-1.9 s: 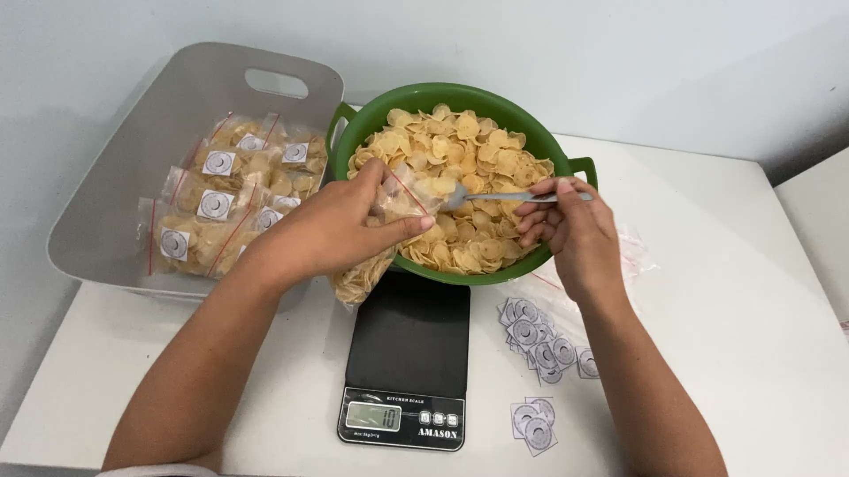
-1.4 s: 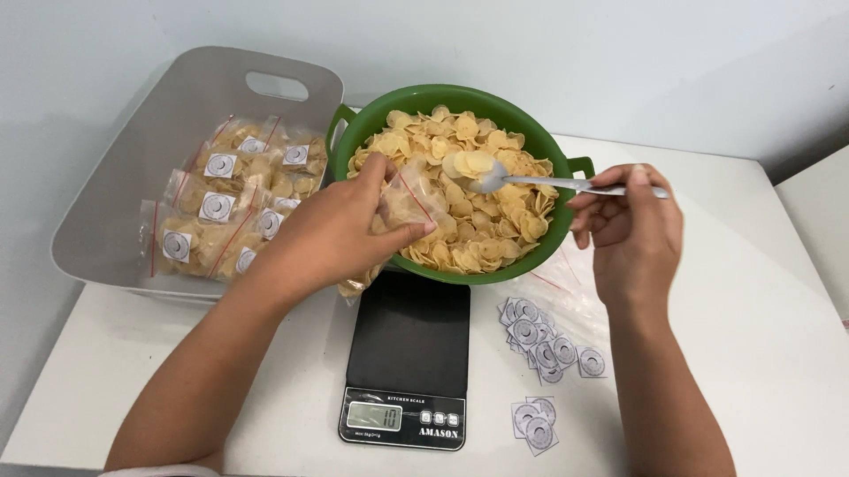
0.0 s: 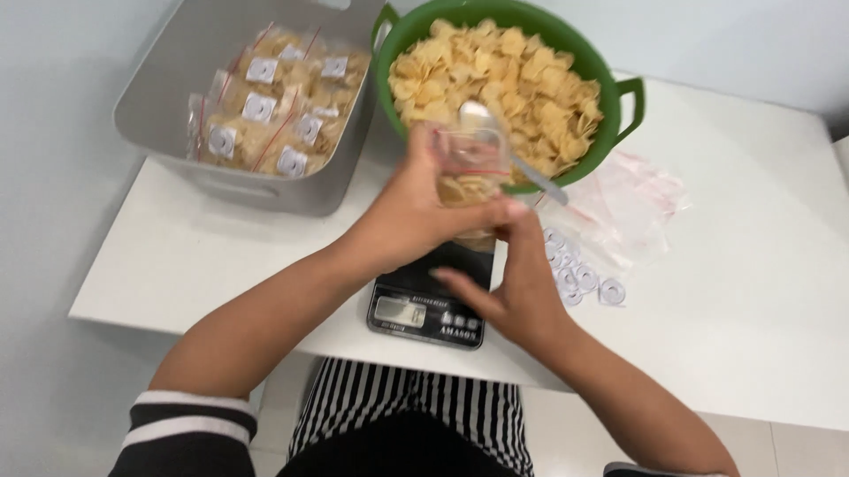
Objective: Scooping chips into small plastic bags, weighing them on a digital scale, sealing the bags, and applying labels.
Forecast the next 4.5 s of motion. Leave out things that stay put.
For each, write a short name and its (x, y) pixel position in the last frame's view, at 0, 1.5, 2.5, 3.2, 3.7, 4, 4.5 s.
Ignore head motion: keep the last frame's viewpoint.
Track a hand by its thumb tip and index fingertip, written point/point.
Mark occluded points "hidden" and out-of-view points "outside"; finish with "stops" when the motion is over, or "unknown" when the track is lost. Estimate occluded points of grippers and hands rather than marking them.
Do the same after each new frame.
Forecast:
clear zip bag of chips, unlabeled: (470, 186) (450, 241) (450, 241) (451, 241) (468, 213) (466, 223) (473, 244)
left hand: (518, 225)/(460, 153) (384, 274)/(409, 236) (393, 270)/(413, 239) (419, 218)/(423, 199) (492, 194)/(480, 186) (497, 218)/(483, 171) (445, 202)/(489, 219)
right hand: (434, 270)/(492, 192) (544, 244)/(537, 248) (517, 249)/(516, 265) (459, 284)/(468, 232) (490, 202)/(501, 170) (491, 202)/(502, 192) (496, 228)/(504, 221)

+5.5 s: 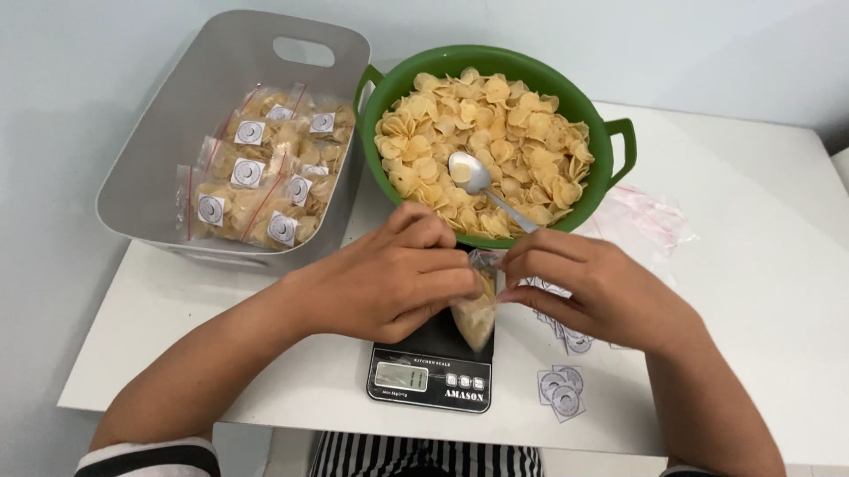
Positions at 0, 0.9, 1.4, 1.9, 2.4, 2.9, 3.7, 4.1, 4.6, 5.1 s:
clear zip bag of chips, unlabeled: (476, 305) (478, 310) (475, 285) (457, 282) (425, 231) (419, 225) (411, 221) (412, 218) (417, 226) (420, 226)
metal spoon: (499, 201) (499, 201) (499, 201) (499, 201) (508, 204) (509, 179) (521, 158) (541, 169) (575, 145) (531, 172)
left hand: (458, 292)/(461, 297) (462, 312)/(449, 325) (460, 359)/(484, 212) (488, 316)/(498, 247) (461, 255)/(447, 192) (458, 243)/(425, 184) (452, 230)/(415, 188) (453, 228)/(418, 186) (456, 234)/(423, 195) (456, 235)/(426, 194)
right hand: (507, 302)/(506, 285) (493, 305)/(497, 302) (507, 284)/(496, 285) (507, 278)/(522, 268) (530, 249)/(545, 219) (552, 205)/(533, 185) (591, 168)/(569, 169) (654, 189)/(621, 190) (650, 162)/(629, 141) (591, 163)/(567, 167)

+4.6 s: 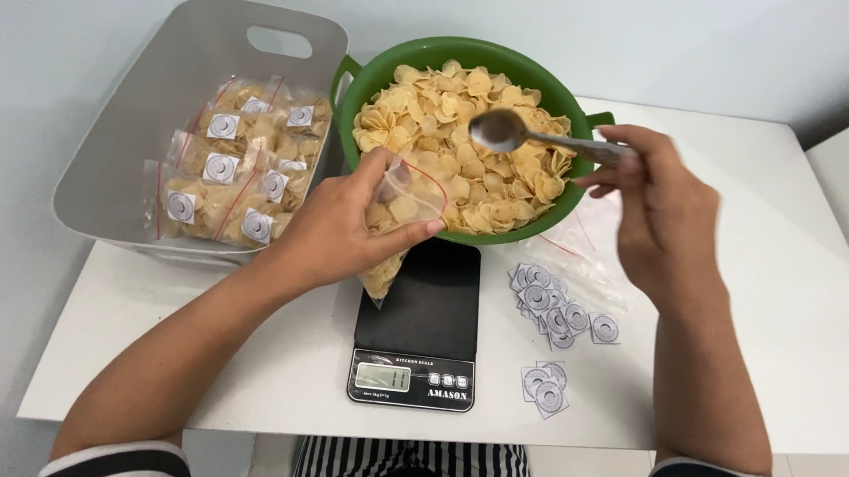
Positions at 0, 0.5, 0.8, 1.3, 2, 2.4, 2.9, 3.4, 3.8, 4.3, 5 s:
clear zip bag of chips, unlabeled: (397, 221) (400, 221) (399, 222) (399, 224) (397, 227) (403, 239) (431, 255) (445, 275) (447, 278) (445, 281) (457, 271)
metal spoon: (554, 139) (512, 167) (522, 163) (521, 157) (531, 159) (481, 169) (487, 188) stops
left hand: (436, 230)/(403, 191) (436, 230)/(406, 189) (437, 231)/(405, 189) (437, 231)/(404, 192) (435, 231)/(408, 189) (428, 224)/(408, 204) (471, 313)/(387, 171) (428, 284)/(441, 234) (440, 265)/(433, 260) (440, 248)/(439, 253) (430, 239)/(422, 234)
right hand: (628, 156)/(608, 135) (571, 158)/(548, 162) (596, 145)/(572, 151) (597, 144)/(576, 147) (652, 183)/(626, 165) (524, 199)/(520, 177) (466, 246)/(475, 246) (476, 255)/(481, 258) (478, 261)/(487, 270) (470, 258)/(475, 257) (479, 264)/(492, 263)

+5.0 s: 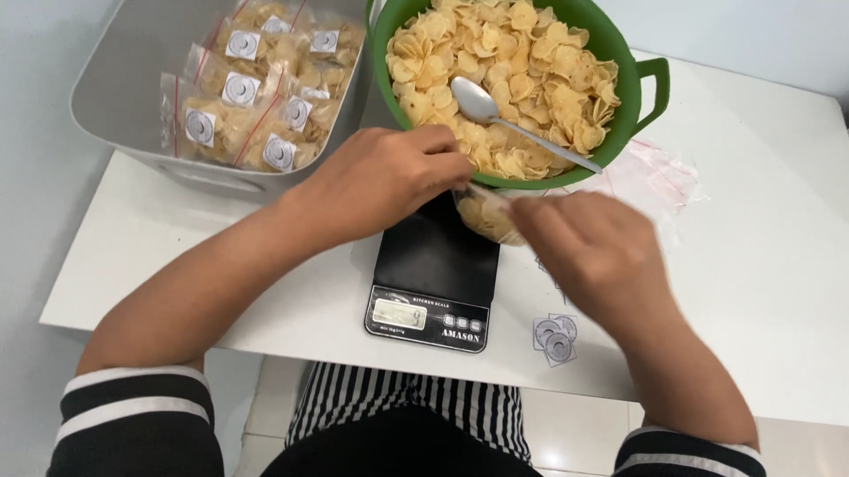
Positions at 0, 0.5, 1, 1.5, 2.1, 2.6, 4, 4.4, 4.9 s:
clear zip bag of chips, unlabeled: (488, 215) (442, 235) (442, 237) (442, 237) (437, 235) (432, 234) (436, 234) (450, 222) (445, 230)
left hand: (458, 181)/(451, 175) (416, 196)/(443, 189) (398, 258)/(424, 217) (402, 237)/(419, 204) (408, 217)/(413, 178) (408, 205)/(410, 165) (413, 221)/(406, 163) (413, 217)/(407, 157) (412, 221)/(411, 168)
right hand: (511, 210)/(526, 210) (472, 252)/(477, 227) (520, 241)/(515, 227) (507, 247)/(513, 219) (472, 266)/(498, 205) (482, 267)/(496, 226) (455, 281)/(479, 208) (478, 255)/(516, 206) (473, 261)/(507, 213)

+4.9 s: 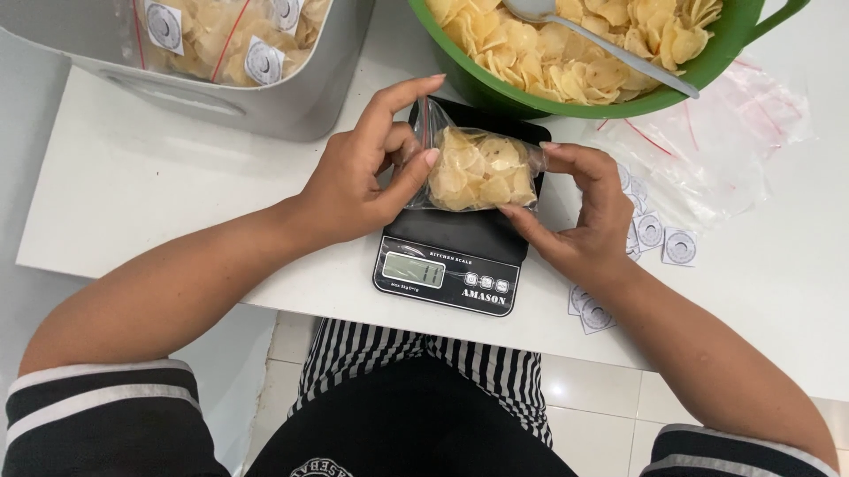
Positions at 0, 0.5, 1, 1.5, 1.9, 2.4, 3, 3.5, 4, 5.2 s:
clear zip bag of chips, unlabeled: (475, 168) (468, 151) (451, 141) (429, 116) (438, 122) (437, 120) (441, 125) (475, 165) (471, 168) (472, 176)
left hand: (433, 156)/(433, 81) (416, 126)/(413, 52) (432, 148)/(447, 110) (412, 115)/(420, 96) (421, 125)/(428, 106) (417, 125)/(433, 100) (423, 131)/(437, 108) (465, 187)/(471, 137) (449, 150)/(448, 115) (445, 171)/(459, 132)
right hand: (505, 208)/(555, 148) (501, 216)/(544, 152) (528, 229)/(551, 170) (529, 293)/(501, 288) (520, 293)/(494, 286) (525, 293)/(498, 289) (521, 285)/(495, 282) (505, 239)/(586, 149) (507, 223)/(565, 161) (556, 193)/(557, 162)

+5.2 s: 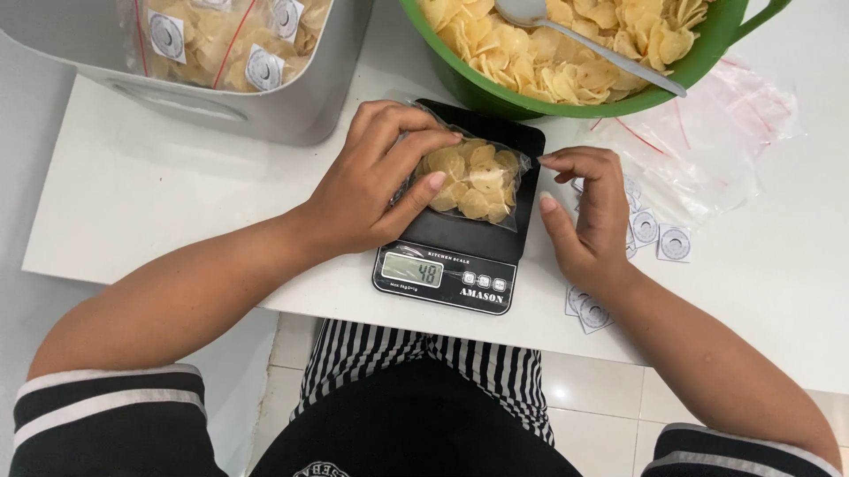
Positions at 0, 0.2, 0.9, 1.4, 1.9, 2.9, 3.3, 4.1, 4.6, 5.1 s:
clear zip bag of chips, unlabeled: (467, 179) (467, 179) (467, 179) (477, 161) (473, 167) (460, 180) (460, 180) (461, 177) (499, 202) (503, 163)
left hand: (440, 174)/(454, 137) (441, 174)/(453, 138) (470, 237)/(485, 114) (492, 193)/(486, 118) (490, 199)/(485, 127) (407, 135)/(430, 101) (409, 126)/(423, 101) (419, 136)/(399, 79) (491, 179)/(496, 186) (517, 106)/(508, 131)
right hand: (550, 194)/(550, 164) (547, 198)/(548, 169) (548, 192)/(548, 166) (550, 193)/(556, 164) (550, 195)/(554, 166) (575, 178)/(588, 151) (573, 176)/(584, 151) (574, 178)/(581, 154) (482, 228)/(499, 196) (517, 133)/(513, 165)

